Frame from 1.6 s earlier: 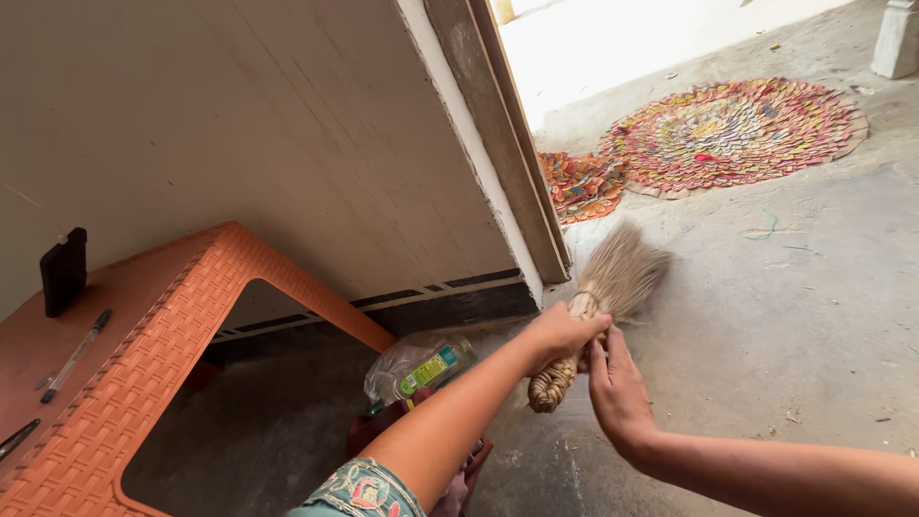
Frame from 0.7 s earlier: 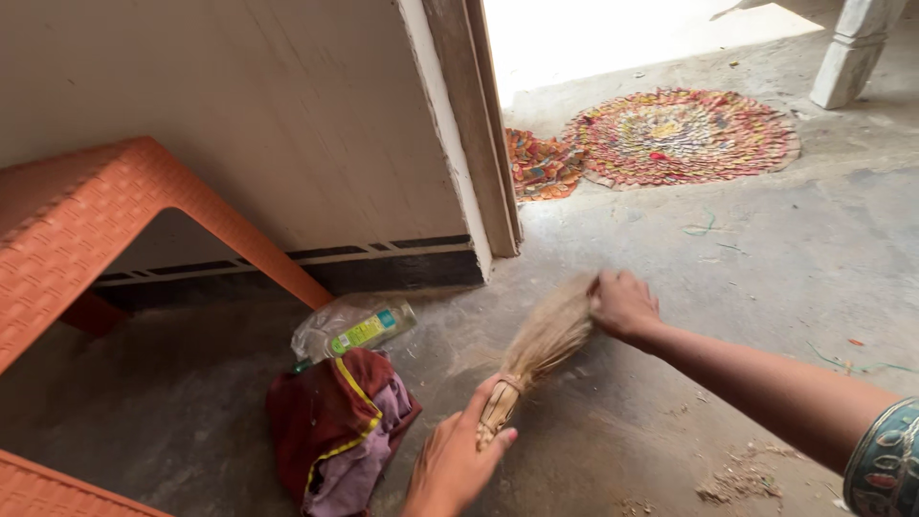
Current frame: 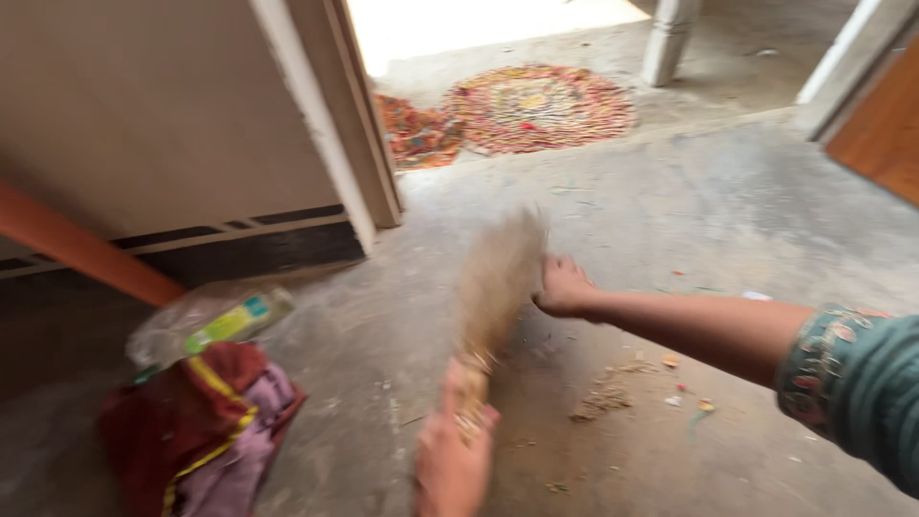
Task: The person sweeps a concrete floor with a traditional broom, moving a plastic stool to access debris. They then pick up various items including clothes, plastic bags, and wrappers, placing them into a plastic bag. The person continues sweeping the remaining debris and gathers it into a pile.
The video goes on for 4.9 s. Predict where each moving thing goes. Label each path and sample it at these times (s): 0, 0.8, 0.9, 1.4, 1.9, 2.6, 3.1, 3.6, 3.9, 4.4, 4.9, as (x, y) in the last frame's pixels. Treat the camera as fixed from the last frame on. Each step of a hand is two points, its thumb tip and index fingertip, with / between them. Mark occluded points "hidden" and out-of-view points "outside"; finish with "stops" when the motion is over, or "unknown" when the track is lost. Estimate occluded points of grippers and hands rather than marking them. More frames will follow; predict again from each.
straw hand broom: (480, 345) (440, 222) (471, 226) (489, 297) (529, 339) (559, 411) (606, 437) (538, 389) outside (530, 396) (685, 503)
left hand: (489, 415)/(448, 361) (465, 245)/(438, 229) (487, 252)/(462, 230) (458, 353)/(447, 308) (529, 399)/(499, 353) (381, 334)/(372, 325) (463, 365)/(446, 371) (550, 439)/(517, 366) outside (531, 443)/(534, 357) outside/(696, 445)
right hand: (540, 299)/(546, 265) (619, 275)/(629, 245) (627, 274)/(637, 246) (620, 254)/(609, 244) (579, 333)/(588, 349) (617, 480)/(626, 466) (644, 485)/(644, 474) (720, 510)/(692, 465) (791, 408)/(781, 393) (828, 421)/(822, 415) (870, 367)/(860, 368)

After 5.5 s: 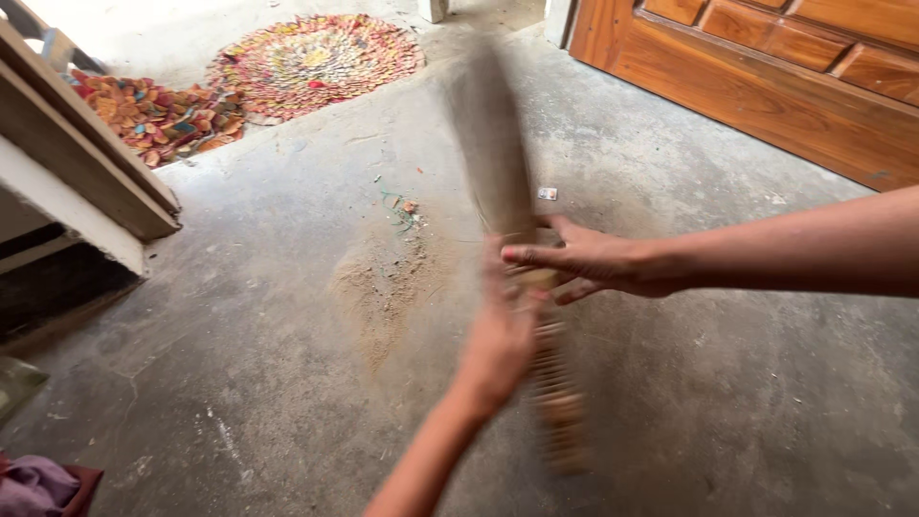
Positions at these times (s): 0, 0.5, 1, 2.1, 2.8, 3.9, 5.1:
straw hand broom: (514, 237) (660, 198) (649, 215) (479, 213) (535, 280) (489, 280) (242, 291)
left hand: (537, 287)/(482, 233) (377, 287)/(364, 270) (334, 295)/(313, 287) (339, 291)/(321, 285) (344, 290)/(322, 284) (375, 275)/(356, 264) (288, 294)/(242, 289)
right hand: (527, 255)/(537, 229) (652, 217)/(681, 173) (653, 243)/(656, 199) (510, 229)/(476, 195) (564, 321)/(556, 266) (484, 317)/(495, 278) (453, 280)/(469, 252)

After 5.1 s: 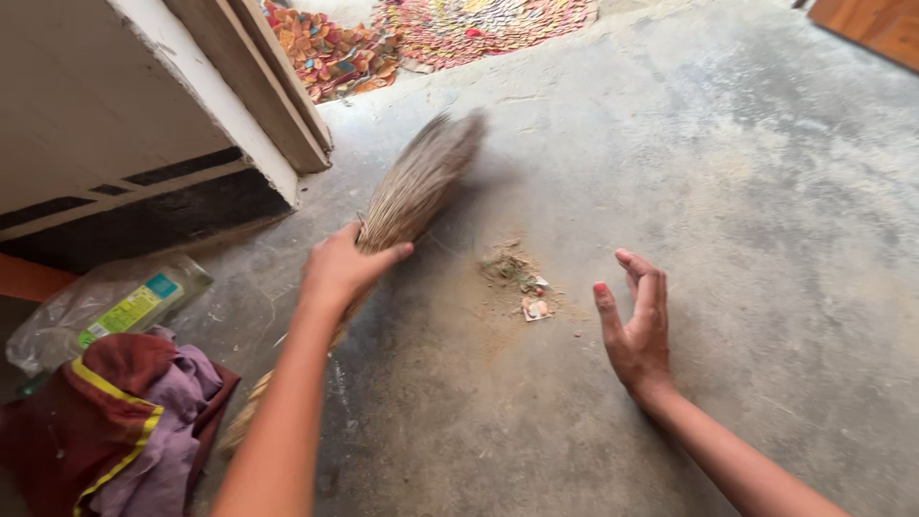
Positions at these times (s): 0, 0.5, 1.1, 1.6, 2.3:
straw hand broom: (376, 241) (453, 282) (448, 330) (385, 340) (320, 287)
left hand: (416, 255)/(376, 238) (467, 321)/(442, 254) (412, 355)/(443, 315) (332, 339)/(382, 315) (373, 305)/(341, 264)
right hand: (597, 285)/(622, 255) (648, 278)/(652, 258) (768, 272)/(786, 250) (687, 292)/(701, 264) (680, 307)/(687, 278)

